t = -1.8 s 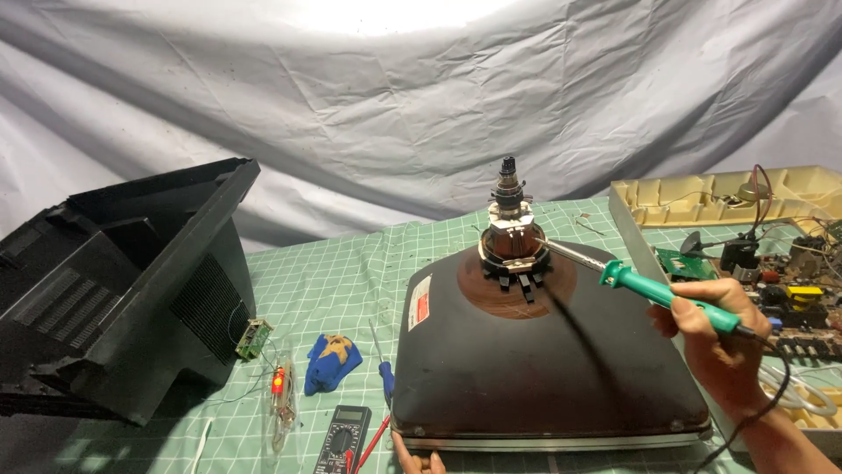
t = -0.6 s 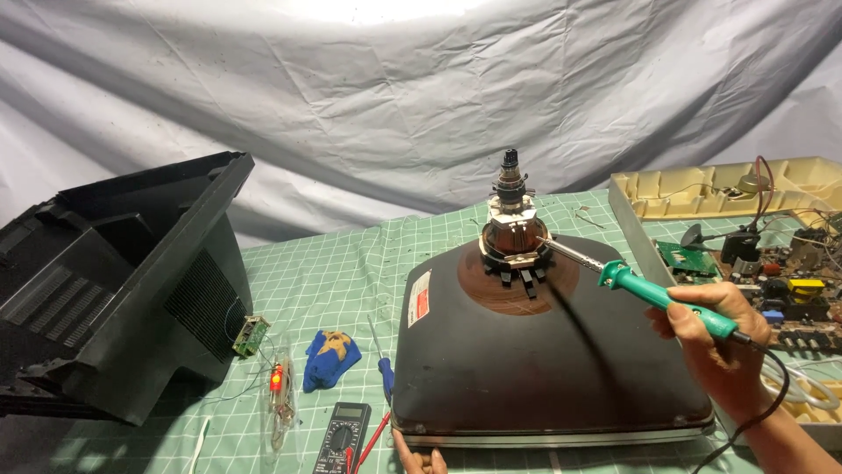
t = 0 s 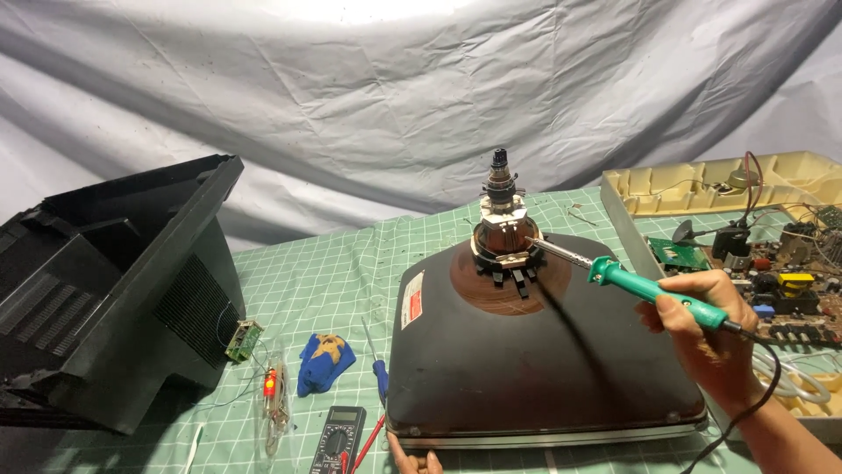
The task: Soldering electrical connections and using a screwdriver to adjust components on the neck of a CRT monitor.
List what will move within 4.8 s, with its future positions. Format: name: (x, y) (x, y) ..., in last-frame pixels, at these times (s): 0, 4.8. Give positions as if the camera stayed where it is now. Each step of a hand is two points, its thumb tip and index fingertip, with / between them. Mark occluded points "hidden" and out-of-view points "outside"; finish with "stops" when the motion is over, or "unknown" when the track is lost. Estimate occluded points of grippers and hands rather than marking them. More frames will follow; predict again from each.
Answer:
green-handled soldering iron: (631, 282) (637, 214)
right hand: (661, 301)/(669, 288) (671, 194)/(643, 205)

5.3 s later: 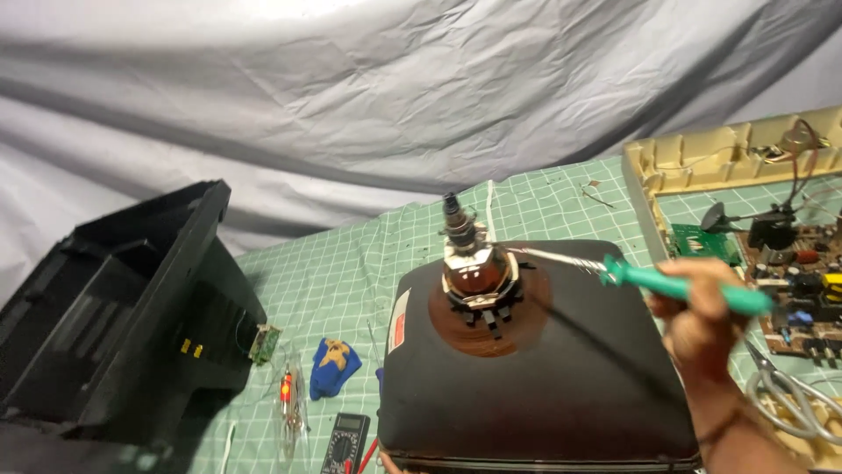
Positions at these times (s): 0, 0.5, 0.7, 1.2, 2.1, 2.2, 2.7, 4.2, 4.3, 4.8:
green-handled soldering iron: (641, 278) (458, 443) (426, 454) (332, 411) (383, 273) stops
right hand: (698, 279)/(674, 273) outside outside (508, 438)/(512, 415) (672, 373)/(684, 361) (672, 374)/(684, 365) (679, 381)/(689, 373) (662, 386)/(671, 379) (661, 387)/(669, 381) (669, 390)/(673, 377)

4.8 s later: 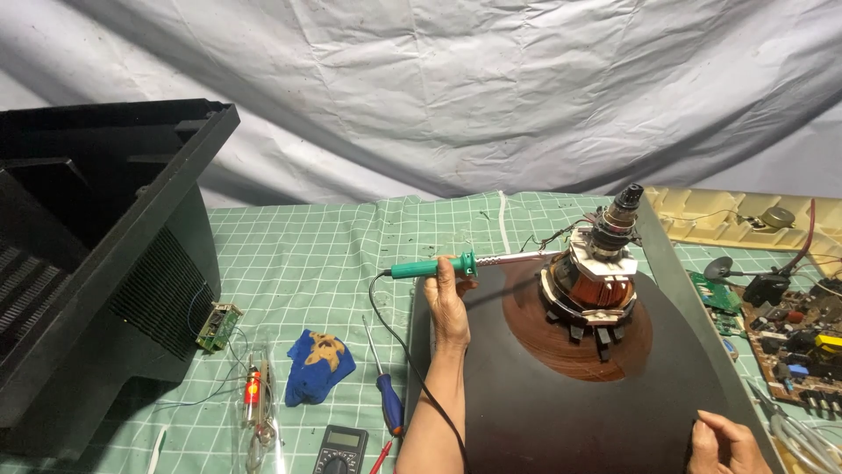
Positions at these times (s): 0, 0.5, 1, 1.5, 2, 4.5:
green-handled soldering iron: (462, 265) (458, 266) (458, 264) (458, 267) (459, 266) outside
left hand: (439, 263)/(460, 260) (436, 264)/(458, 262) (437, 263)/(455, 261) (440, 265)/(458, 262) (439, 265)/(459, 261) outside

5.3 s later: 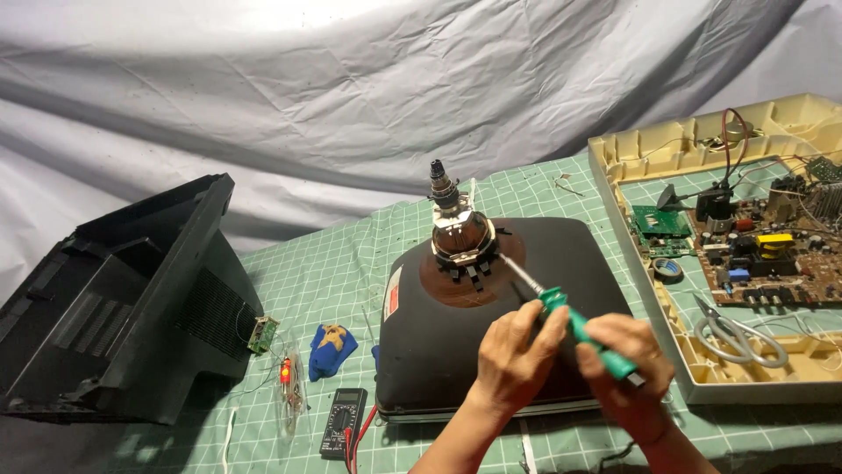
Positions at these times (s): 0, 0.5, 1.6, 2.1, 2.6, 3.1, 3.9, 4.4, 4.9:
green-handled soldering iron: (567, 316) (571, 250) (555, 260) (562, 269) (561, 275) (541, 275) (557, 281) stops
left hand: (552, 325)/(557, 308) (432, 341)/(422, 327) stops
right hand: (583, 349)/(591, 331) (619, 255)/(610, 250) (596, 278)/(593, 264) (604, 289)/(599, 276) (602, 297)/(599, 286) (574, 304)/(578, 290) (601, 304)/(596, 295) stops

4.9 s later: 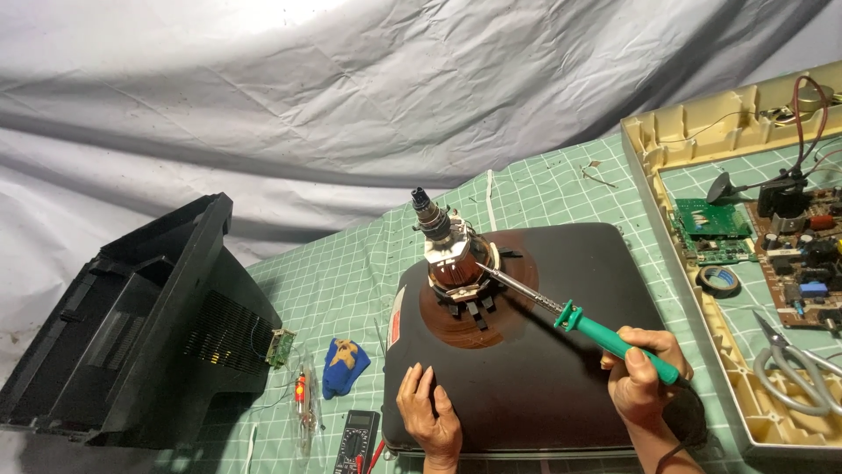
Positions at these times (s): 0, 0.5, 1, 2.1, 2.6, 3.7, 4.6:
green-handled soldering iron: (579, 323) (578, 320) (577, 319) (608, 280) (583, 212) (558, 233) (554, 239)
right hand: (634, 356)/(629, 342) (635, 353)/(629, 337) (633, 351)/(627, 336) (667, 307)/(658, 292) (665, 210)/(628, 211) (633, 234)/(608, 227) (602, 247)/(592, 232)

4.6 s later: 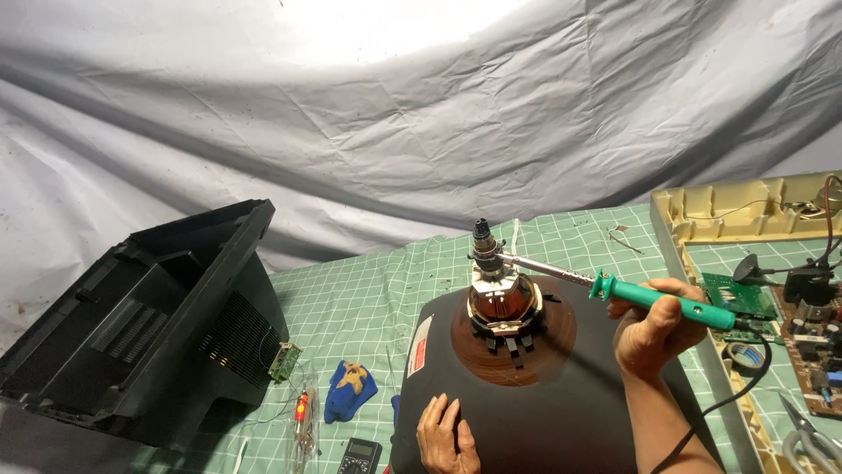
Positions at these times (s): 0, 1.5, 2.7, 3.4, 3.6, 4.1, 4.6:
right hand: (672, 302)/(655, 288) (684, 307)/(660, 292) (690, 308)/(666, 289) (680, 309)/(656, 291) (682, 312)/(658, 293) (680, 314)/(655, 298) (670, 308)/(657, 295)

